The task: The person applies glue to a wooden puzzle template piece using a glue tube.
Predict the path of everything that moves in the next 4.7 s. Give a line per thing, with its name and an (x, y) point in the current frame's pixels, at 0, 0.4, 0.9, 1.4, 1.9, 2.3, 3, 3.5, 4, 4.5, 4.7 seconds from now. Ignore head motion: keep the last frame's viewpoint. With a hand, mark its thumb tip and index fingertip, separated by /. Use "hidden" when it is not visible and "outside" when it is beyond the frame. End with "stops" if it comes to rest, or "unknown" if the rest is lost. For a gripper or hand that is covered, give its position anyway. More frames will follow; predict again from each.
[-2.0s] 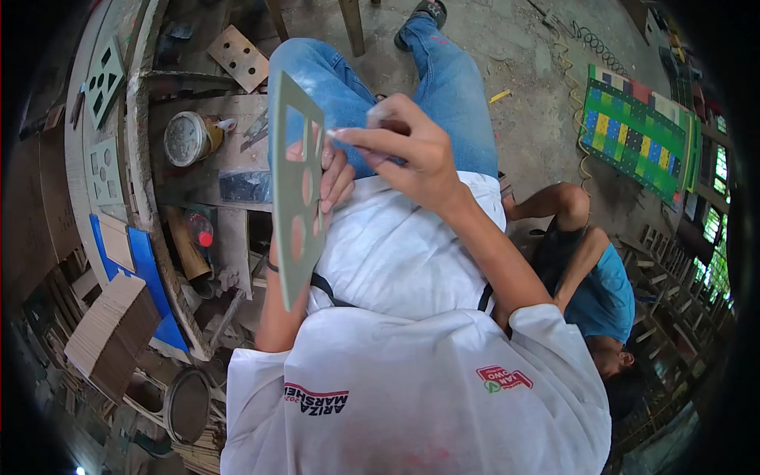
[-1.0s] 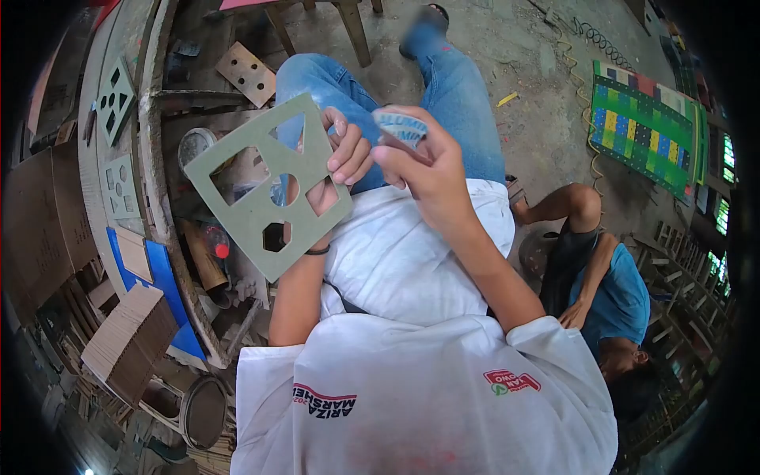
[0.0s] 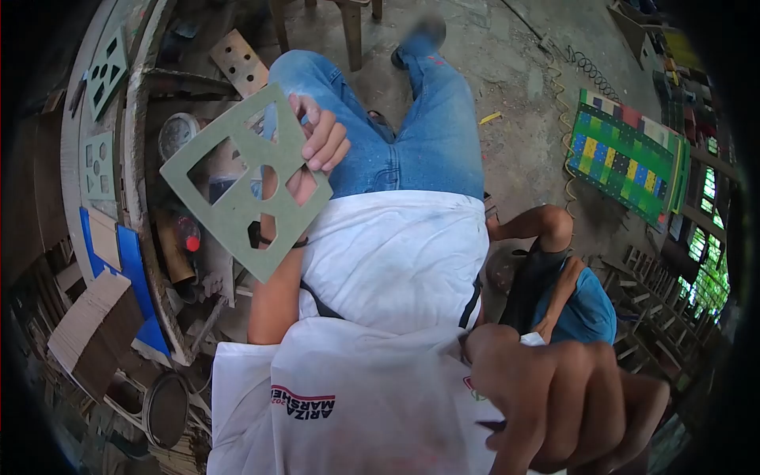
green shape-cutout puzzle board: (252, 182) (250, 182) (300, 161) (346, 160) (317, 147) (342, 144) (360, 140) (405, 142) (391, 131) (355, 135) (337, 133)
folded reddish-brown sandpaper: (493, 426) (459, 253) (423, 147) (433, 93) (376, 192) (378, 182) (398, 187) (435, 182) (427, 186) (394, 163) (371, 169)
left hand: (291, 99)/(314, 121) (287, 97)/(309, 120) (272, 122)/(323, 98) (276, 115)/(343, 107) (276, 135)/(311, 103) (327, 199)/(312, 113) (356, 221)/(332, 104) (417, 226)/(393, 104) (382, 216)/(356, 92) (306, 152)/(324, 79) (277, 131)/(311, 78)
right hand: outside/(601, 467) (557, 239)/(520, 228) (385, 148)/(401, 129) (413, 105)/(429, 81) (362, 164)/(341, 156) (359, 156)/(347, 151) (377, 152)/(370, 161) (426, 150)/(415, 162) (412, 152)/(400, 162) (366, 167)/(347, 164) (351, 184)/(336, 161)

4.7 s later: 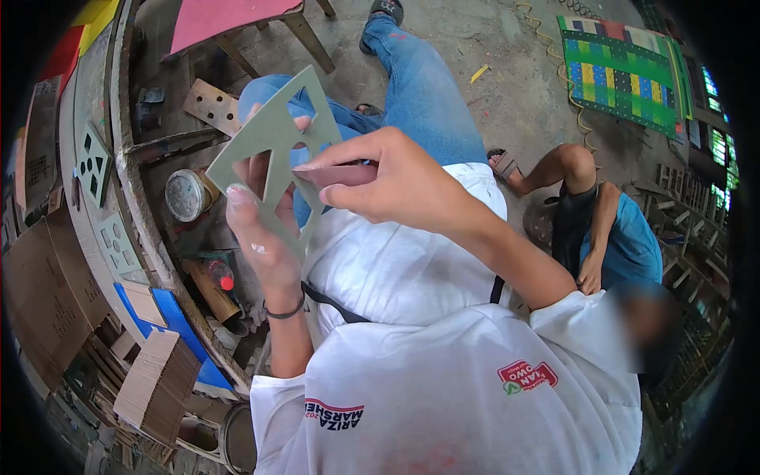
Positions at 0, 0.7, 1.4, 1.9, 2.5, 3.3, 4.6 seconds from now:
green shape-cutout puzzle board: (285, 158) (292, 170) (253, 160) (258, 156) (273, 158) (282, 149) (312, 140)
folded reddish-brown sandpaper: (340, 176) (326, 155) (381, 176) (373, 172) (354, 185) (334, 156) (357, 168)
left hand: (218, 187)/(250, 114) (224, 145)/(274, 112) (169, 179)/(222, 120) (204, 197)/(212, 123) (239, 180)/(233, 134) (243, 161)/(260, 124) (310, 167)/(301, 122)
right hand: (323, 197)/(305, 179) (343, 179)/(328, 168) (382, 183)/(348, 160) (365, 190)/(342, 157) (341, 189)/(312, 151) (335, 178)/(303, 152) (338, 159)/(319, 149)

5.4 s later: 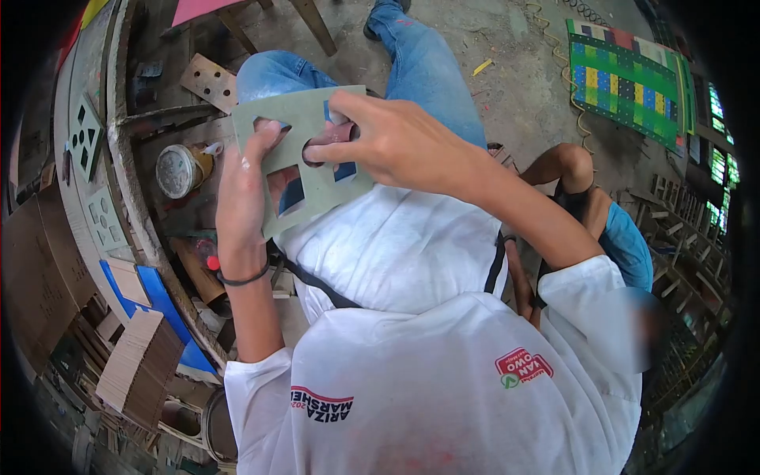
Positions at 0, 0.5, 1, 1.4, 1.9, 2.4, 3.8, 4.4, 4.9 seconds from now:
green shape-cutout puzzle board: (303, 154) (295, 153) (293, 136) (247, 120) (292, 110) (273, 130) (281, 147) (301, 152) (310, 158)
folded reddish-brown sandpaper: (335, 135) (339, 132) (333, 135) (425, 132) (361, 145) (297, 206) (334, 145) (337, 135) (330, 145)
left hand: (264, 124)/(284, 115) (258, 122)/(290, 111) (251, 117)/(285, 100) (206, 131)/(223, 111) (226, 103)/(273, 88) (182, 189)/(248, 78) (190, 172)/(280, 89) (287, 156)/(216, 119) (204, 137)/(310, 102)
right hand: (361, 152)/(317, 158) (361, 150)/(316, 148) (345, 161)/(304, 149) (407, 147)/(380, 102) (342, 164)/(302, 144) (311, 221)/(267, 224) (351, 178)/(312, 151) (355, 167)/(322, 152) (348, 171)/(325, 159)

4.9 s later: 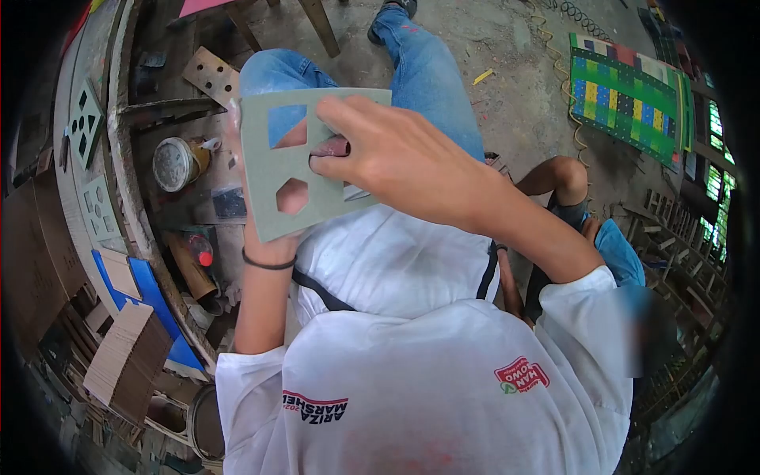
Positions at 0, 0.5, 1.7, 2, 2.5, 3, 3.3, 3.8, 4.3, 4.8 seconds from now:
green shape-cutout puzzle board: (311, 159) (270, 144) (264, 133) (265, 132) (297, 145) (234, 152) (278, 157) (294, 164) (287, 155) (272, 150)
folded reddish-brown sandpaper: (332, 147) (345, 146) (342, 212) (339, 205) (351, 196) (366, 191) (325, 178) (323, 169) (315, 176) (317, 171)
left hand: (206, 132)/(316, 103) (176, 159)/(284, 84) (170, 176)/(255, 71) (189, 191)/(236, 74) (327, 209)/(263, 71) (185, 183)/(213, 96) (197, 155)/(274, 98) (325, 162)/(274, 106) (214, 139)/(289, 101) (180, 137)/(285, 82)
right hand: (349, 174)/(327, 161) (332, 160)/(299, 126) (332, 223)/(293, 190) (325, 226)/(295, 190) (343, 216)/(313, 205) (369, 224)/(326, 201) (347, 196)/(302, 188) (334, 196)/(303, 200) (337, 196)/(287, 197) (334, 194)/(287, 194)

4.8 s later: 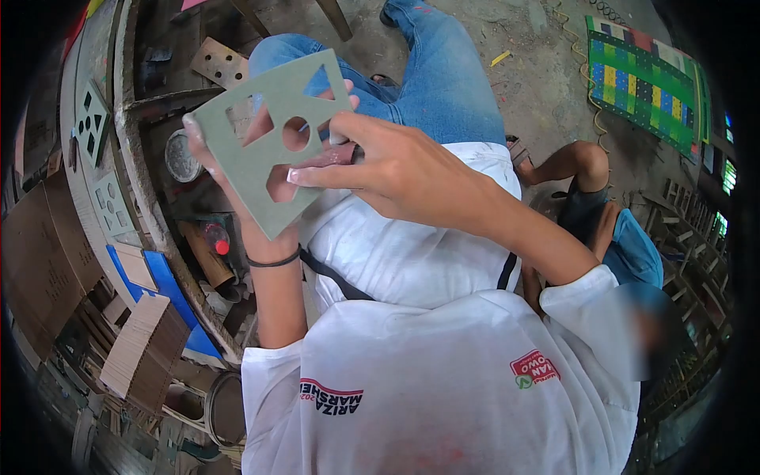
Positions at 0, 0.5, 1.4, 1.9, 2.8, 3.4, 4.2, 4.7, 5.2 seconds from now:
green shape-cutout puzzle board: (283, 137) (271, 125) (258, 137) (250, 143) (259, 135) (287, 96) (233, 101) (282, 106) (311, 122)
folded reddish-brown sandpaper: (331, 157) (317, 170) (338, 201) (317, 176) (320, 205) (407, 171) (382, 198) (339, 152) (339, 150)
left hand: (185, 129)/(293, 66) (156, 169)/(260, 61) unknown
right hand: (350, 180)/(299, 182) (338, 196)/(281, 189) (322, 215)/(278, 181) (324, 207)/(281, 185) (315, 224)/(290, 191) (381, 125)/(349, 116) (362, 201)/(336, 176) (354, 185)/(311, 163) (365, 167)/(318, 162)

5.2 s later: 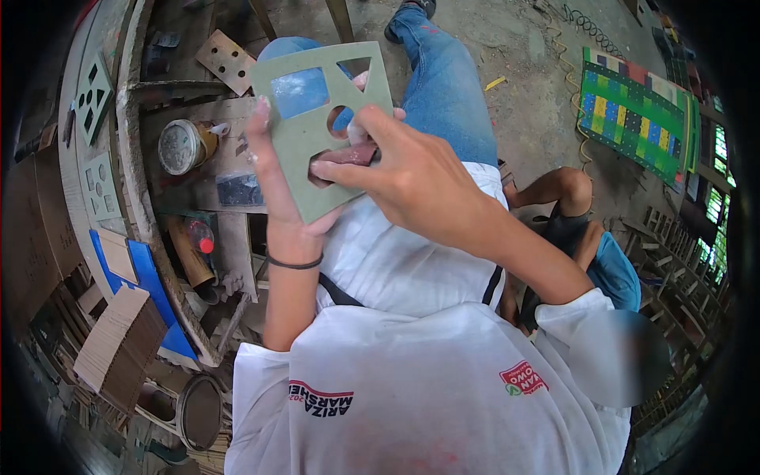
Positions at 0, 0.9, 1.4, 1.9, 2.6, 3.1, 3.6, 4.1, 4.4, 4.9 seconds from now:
green shape-cutout puzzle board: (328, 125) (342, 129) (311, 112) (313, 109) (277, 116) (297, 116) (292, 115) (280, 120) (300, 118) (301, 122)
folded reddish-brown sandpaper: (350, 156) (363, 156) (375, 177) (391, 211) (412, 148) (369, 148) (368, 169) (365, 136) (377, 120) (376, 123)
left hand: (244, 101)/(335, 69) (298, 91)/(371, 98) (267, 106)/(331, 69) (329, 151)/(297, 57) (185, 149)/(279, 64) (265, 164)/(305, 61) (260, 144)/(292, 65) (201, 142)/(289, 66) (195, 147)/(295, 56) (216, 112)/(322, 78)
right hand: (372, 175)/(329, 165) (368, 182)/(356, 178) (372, 197)/(343, 164) (370, 208)/(342, 169) (392, 150)/(368, 118) (359, 150)/(340, 119) (356, 164)/(335, 128) (368, 160)/(340, 130) (398, 143)/(356, 122) (403, 143)/(361, 136)

